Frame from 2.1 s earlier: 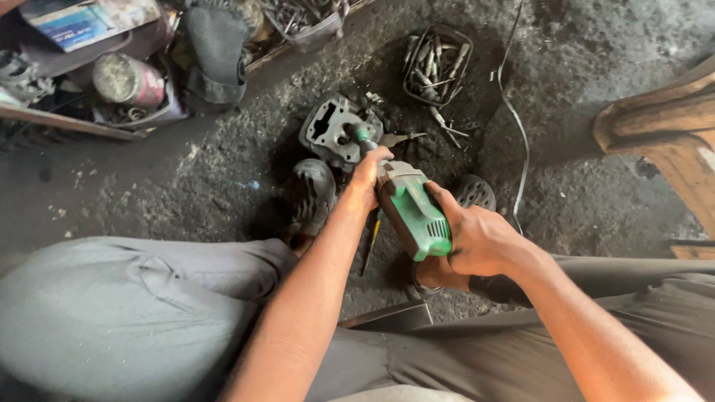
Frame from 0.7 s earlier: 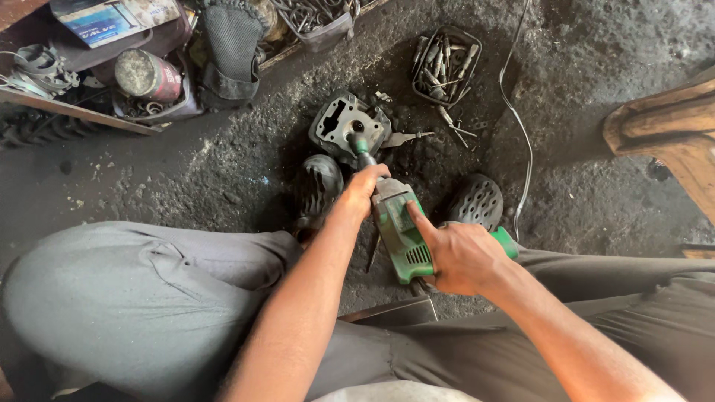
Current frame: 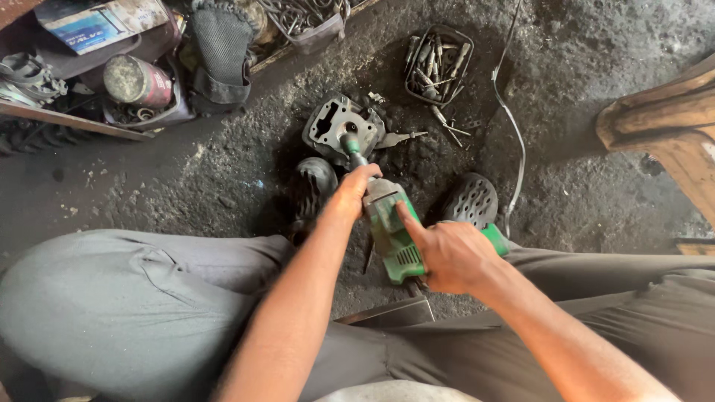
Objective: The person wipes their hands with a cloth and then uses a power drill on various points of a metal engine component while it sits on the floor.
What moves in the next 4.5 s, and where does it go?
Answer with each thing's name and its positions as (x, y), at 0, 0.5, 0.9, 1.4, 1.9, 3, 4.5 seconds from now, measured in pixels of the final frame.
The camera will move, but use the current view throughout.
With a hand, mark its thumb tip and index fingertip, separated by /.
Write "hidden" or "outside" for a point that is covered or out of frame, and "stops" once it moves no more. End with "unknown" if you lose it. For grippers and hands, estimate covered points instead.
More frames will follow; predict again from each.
green corded power drill: (394, 228) (420, 175) (432, 183) (422, 187) (426, 185) (434, 188) (431, 175)
left hand: (378, 172)/(376, 176) (388, 122)/(407, 130) (399, 136)/(407, 142) (391, 142)/(405, 148) (394, 141)/(406, 147) (395, 147)/(402, 154) (399, 133)/(406, 138)
right hand: (433, 274)/(405, 196) (446, 227)/(447, 158) (452, 228)/(450, 170) (444, 232)/(441, 172) (443, 228)/(442, 172) (451, 232)/(446, 176) (464, 218)/(452, 161)

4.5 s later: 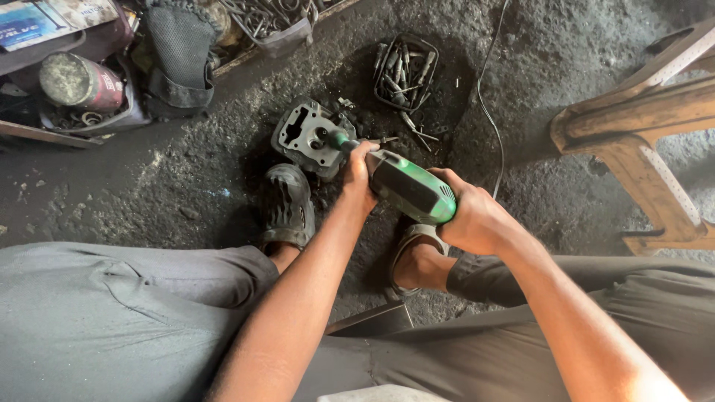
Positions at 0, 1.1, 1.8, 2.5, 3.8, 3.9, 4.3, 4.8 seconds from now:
green corded power drill: (408, 184) (428, 182) (430, 173) (420, 170) (372, 171) (370, 170) (378, 176) (390, 183)
left hand: (373, 143)/(380, 148) (387, 140)/(397, 147) (387, 135)/(397, 142) (379, 132)/(392, 139) (342, 127)/(358, 133) (338, 128)/(354, 134) (347, 131)/(354, 138) (351, 144)/(362, 148)
right hand: (443, 226)/(428, 171) (455, 225)/(446, 164) (453, 223)/(442, 164) (448, 221)/(438, 159) (406, 213)/(394, 153) (404, 212)/(391, 154) (410, 216)/(397, 159) (421, 220)/(404, 166)

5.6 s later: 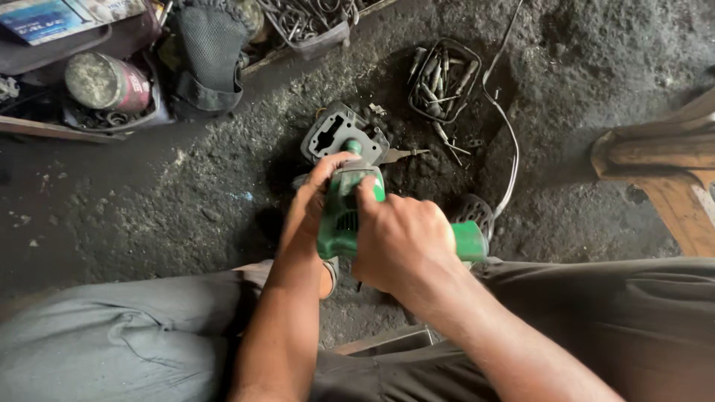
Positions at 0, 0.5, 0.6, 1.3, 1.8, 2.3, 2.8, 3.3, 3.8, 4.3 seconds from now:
green corded power drill: (357, 212) (399, 223) (411, 223) (420, 205) (425, 203) (415, 207) (359, 204) (338, 188) (354, 197) (360, 214)
left hand: (344, 170)/(352, 166) (373, 156)/(375, 164) (382, 155)/(381, 164) (374, 149)/(385, 154) (381, 152)/(386, 162) (391, 139)/(393, 143) (366, 157)/(370, 160) (350, 143)/(352, 150) (366, 156)/(358, 164) (368, 160)/(364, 168)
right hand: (377, 252)/(378, 174) (431, 270)/(384, 200) (441, 261)/(385, 204) (466, 211)/(407, 179) (487, 221)/(422, 180) (454, 265)/(420, 193) (397, 244)/(388, 165) (355, 217)/(371, 156) (363, 246)/(356, 196) (381, 253)/(368, 192)

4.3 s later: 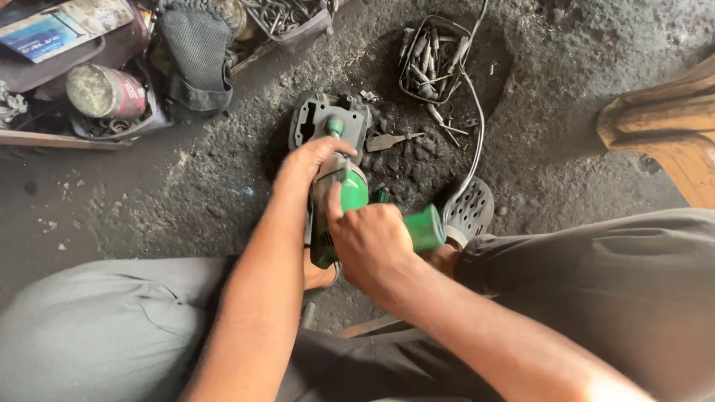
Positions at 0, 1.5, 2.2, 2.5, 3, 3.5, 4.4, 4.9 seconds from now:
green corded power drill: (342, 204) (355, 205) (347, 220) (349, 203) (336, 188) (340, 196) (473, 227) (470, 238)
left hand: (352, 148)/(351, 155) (355, 143)/(352, 143) (342, 161)/(342, 164) (342, 154)/(345, 160) (330, 135)/(342, 140) (319, 143)/(334, 142) (416, 159)/(419, 171) (320, 171)/(327, 177)
right hand: (356, 244)/(339, 183) (376, 237)/(356, 189) (377, 279)/(346, 201) (380, 247)/(344, 172) (376, 217)/(345, 165) (377, 230)/(341, 164) (507, 250)/(448, 190) (507, 272)/(463, 209)

